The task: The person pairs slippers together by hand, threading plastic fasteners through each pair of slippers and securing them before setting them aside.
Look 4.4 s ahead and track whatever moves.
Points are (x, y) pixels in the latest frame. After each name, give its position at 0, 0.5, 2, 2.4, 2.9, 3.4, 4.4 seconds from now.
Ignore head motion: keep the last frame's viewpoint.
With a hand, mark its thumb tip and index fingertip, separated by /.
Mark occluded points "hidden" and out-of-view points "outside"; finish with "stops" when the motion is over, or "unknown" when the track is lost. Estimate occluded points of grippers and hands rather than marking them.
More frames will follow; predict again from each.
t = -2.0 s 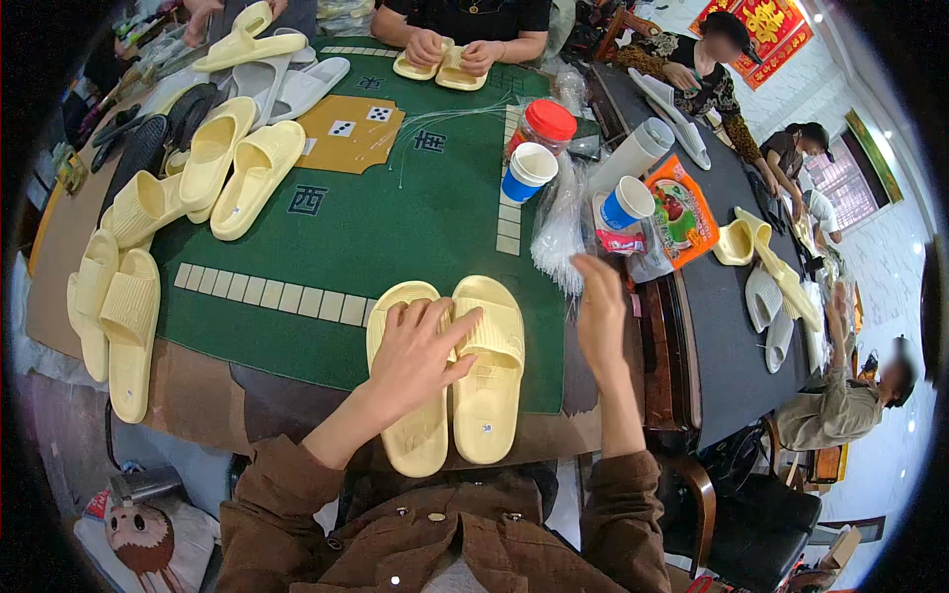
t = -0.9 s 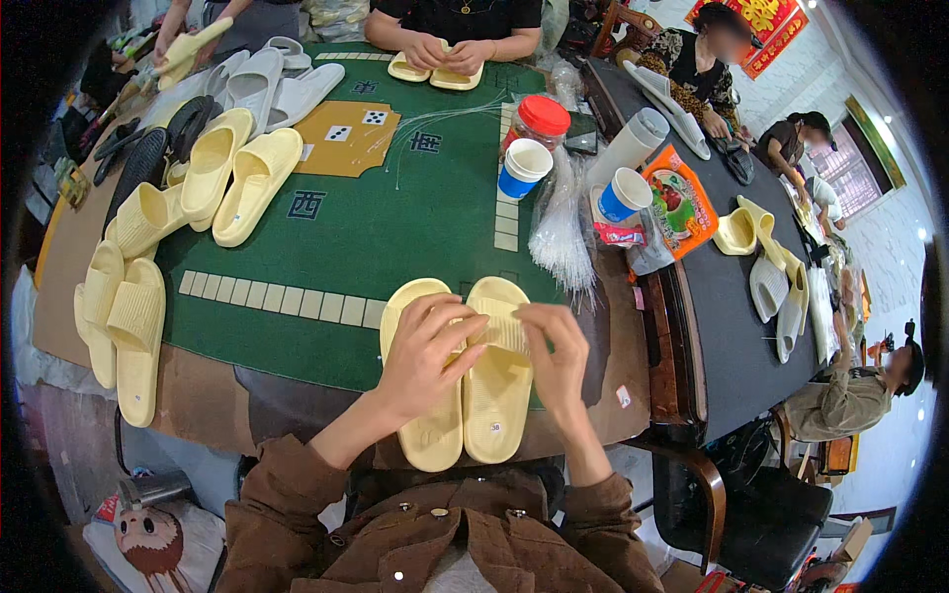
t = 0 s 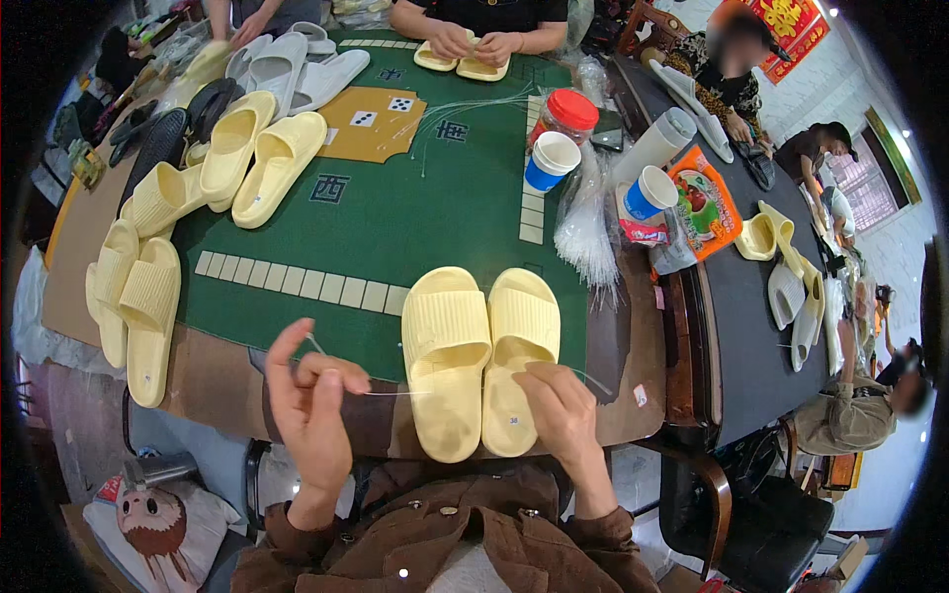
clear plastic loop fastener: (423, 393) (480, 424) hidden hidden hidden hidden (495, 284)
left hand: (333, 370)/(318, 332) (439, 420)/(450, 405) (508, 371)/(478, 361) (500, 376)/(469, 371) (493, 379)/(470, 364) (499, 379)/(469, 368) (507, 363)/(473, 371)
right hand: (531, 392)/(524, 377) (521, 440)/(509, 425) (506, 376)/(501, 344) (494, 399)/(501, 350) (474, 415)/(499, 343) (473, 419)/(496, 344) (531, 252)/(524, 244)

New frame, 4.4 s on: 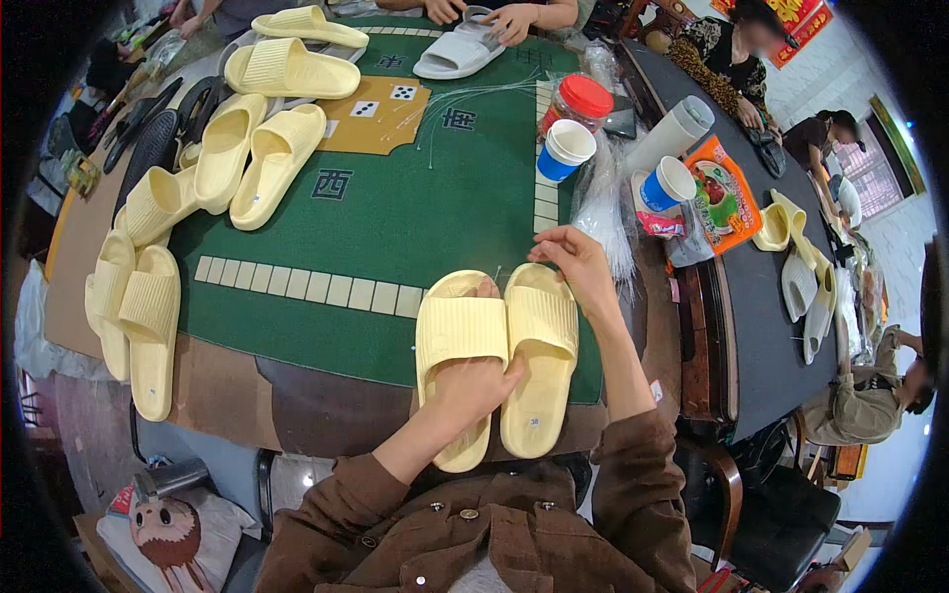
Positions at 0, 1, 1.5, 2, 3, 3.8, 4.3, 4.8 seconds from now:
clear plastic loop fastener: (507, 279) (497, 263) (519, 229) (503, 233) (507, 238) (507, 250) stops
left hand: (522, 361)/(487, 368) (485, 398)/(484, 357) (509, 237)/(506, 234) (487, 231)/(486, 231) (501, 239)/(499, 243) stops
right hand: (544, 244)/(536, 236) (520, 230)/(512, 226) (531, 231)/(525, 223) (521, 242)/(517, 230) (515, 248)/(516, 230) (853, 371)/(841, 278) (850, 366)/(833, 314) (848, 359)/(833, 340)

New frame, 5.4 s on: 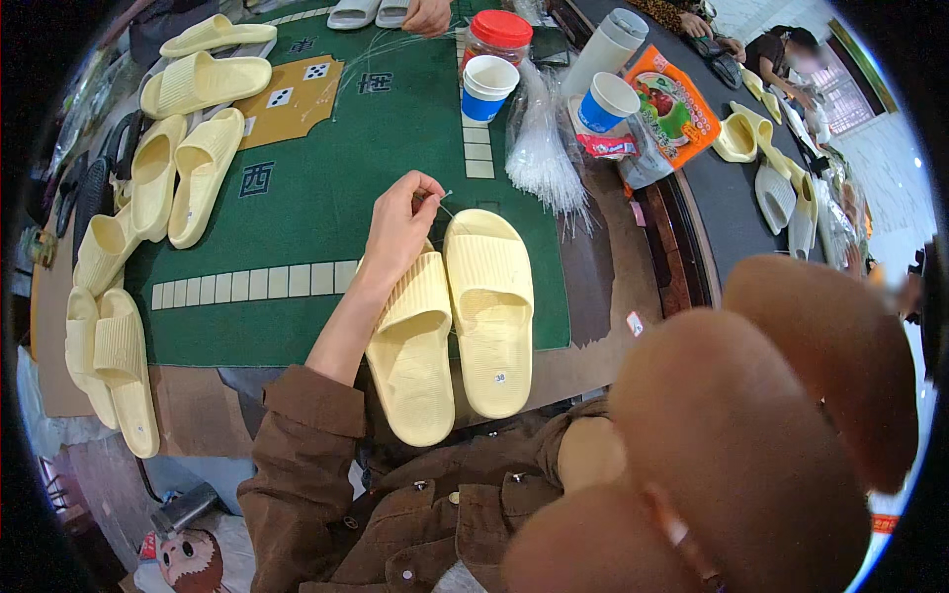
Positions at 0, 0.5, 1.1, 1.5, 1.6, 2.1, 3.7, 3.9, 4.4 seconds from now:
clear plastic loop fastener: hidden hidden hidden hidden hidden hidden (662, 236) (749, 262) (731, 299)
left hand: (437, 198)/(438, 195) (447, 198)/(448, 194) (436, 194)/(436, 188) (434, 191)/(435, 184) (435, 191)/(435, 181) (455, 208)/(444, 180) (426, 199)/(425, 161) (427, 201)/(439, 177) (421, 299)/(439, 271)
right hand: (838, 270)/(826, 295) (822, 190)/(811, 245) (504, 155)/(490, 149) (449, 185)/(448, 183) (452, 184)/(449, 184) (455, 185)/(451, 186) (760, 242)/(758, 226) (784, 251)/(780, 241) (780, 228)/(789, 227)

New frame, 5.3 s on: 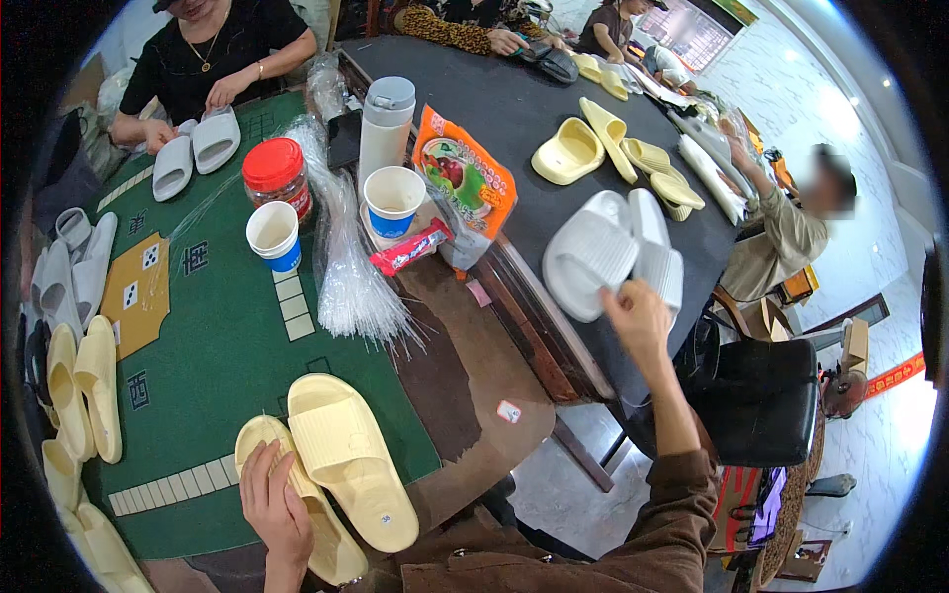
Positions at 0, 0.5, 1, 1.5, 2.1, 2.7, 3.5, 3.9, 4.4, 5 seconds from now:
yellow slipper (left foot): (307, 501) (307, 501) (292, 487) (267, 506) (225, 518) (72, 453) (36, 376) (42, 405) stops
yellow slipper (right foot): (351, 460) (351, 460) (351, 463) (326, 481) (270, 487) (94, 403) (67, 385) (68, 336) stops
light grey slipper (left foot): (589, 255) (568, 274) (563, 274) (442, 500) (376, 472) (372, 464) (336, 471) (310, 487) stops
light grey slipper (right foot): (655, 259) (635, 303) (620, 331) (408, 411) (386, 402) (384, 393) (368, 411) (358, 440) stops
clear plastic loop fastener: hidden hidden hidden hidden hidden hidden hidden hidden (516, 454) (497, 467)
left hand: (286, 485)/(287, 459) (299, 509)/(294, 481) (363, 525)/(338, 486) (327, 515)/(289, 485) (272, 529)/(239, 497) (87, 439)/(77, 424) (58, 386)/(43, 362) (164, 460)/(157, 417) (341, 488)/(346, 438) (337, 482)/(347, 442)
right hand: (606, 293)/(624, 308) (652, 292)/(661, 264) (613, 272)/(617, 270) (480, 441)/(474, 421) (425, 462)/(422, 431) (402, 449)/(406, 432) (356, 462)/(369, 442) (411, 458)/(385, 443) (509, 461)/(480, 458) (498, 471)/(468, 468)

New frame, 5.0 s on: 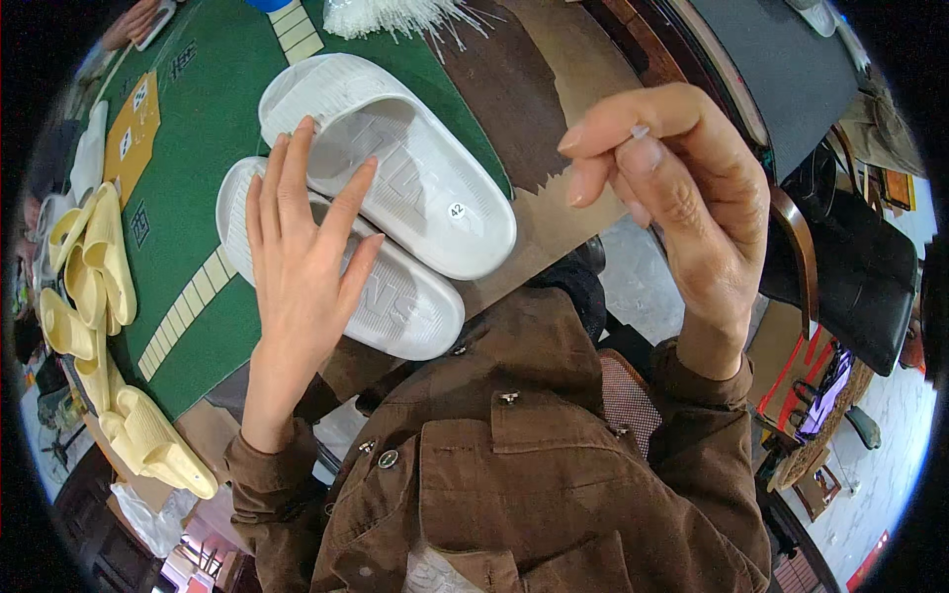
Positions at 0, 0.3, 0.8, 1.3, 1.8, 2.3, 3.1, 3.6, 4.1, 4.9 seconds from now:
clear plastic loop fastener: (639, 132) (598, 122) (539, 129) hidden (501, 97) (372, 317) (374, 427) (413, 405) (467, 444) (388, 297)
left hand: (361, 236)/(368, 166) (384, 246)/(372, 205) (365, 258)/(354, 250) (372, 259)/(356, 256) (371, 258)/(358, 248) (365, 312)/(337, 256) (235, 334)/(217, 314) (260, 365)/(247, 347) (352, 384)/(350, 367) (352, 321)/(312, 273)
right hand: (644, 139)/(573, 133) (639, 162)/(585, 153) (562, 158)/(547, 161) unknown

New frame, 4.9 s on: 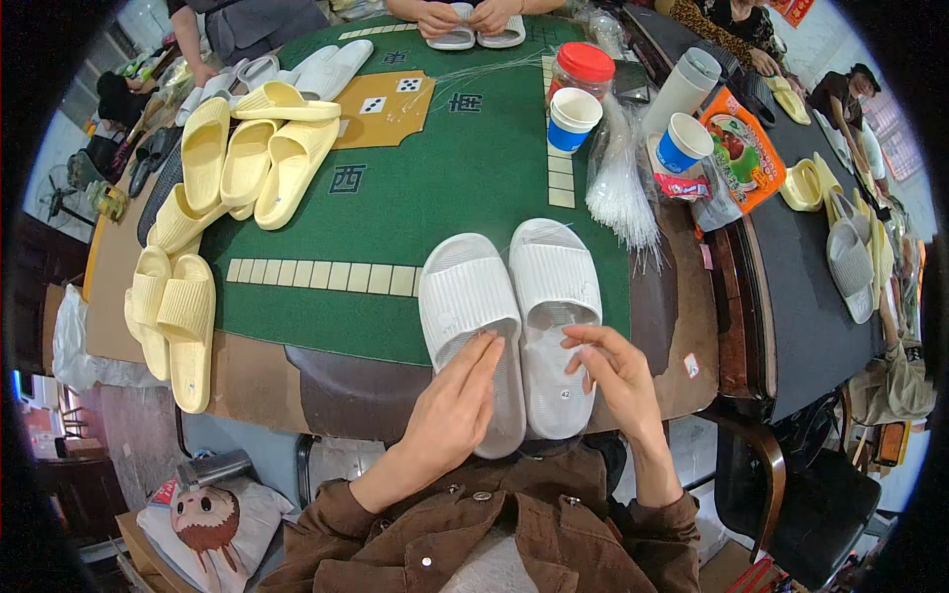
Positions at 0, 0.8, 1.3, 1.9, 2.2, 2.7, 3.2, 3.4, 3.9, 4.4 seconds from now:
clear plastic loop fastener: (531, 388) (520, 257) (537, 210) (501, 215) (514, 218) stops
left hand: (489, 388)/(496, 341) (499, 300)/(502, 274) (517, 213)/(528, 196) (458, 212)/(459, 187) (500, 231)/(497, 228) (502, 233)/(502, 230) (505, 235)/(503, 233) (506, 237)/(504, 236) (494, 230)/(498, 231) (497, 232)/(500, 231)
right hand: (581, 352)/(566, 335) (549, 226)/(545, 218) (548, 232)/(550, 223) (524, 212)/(524, 207) (531, 215)/(532, 211) (533, 217)/(535, 212) (531, 221)/(532, 217) (529, 222)/(531, 220) (530, 211)/(532, 208) (524, 222)/(530, 216)

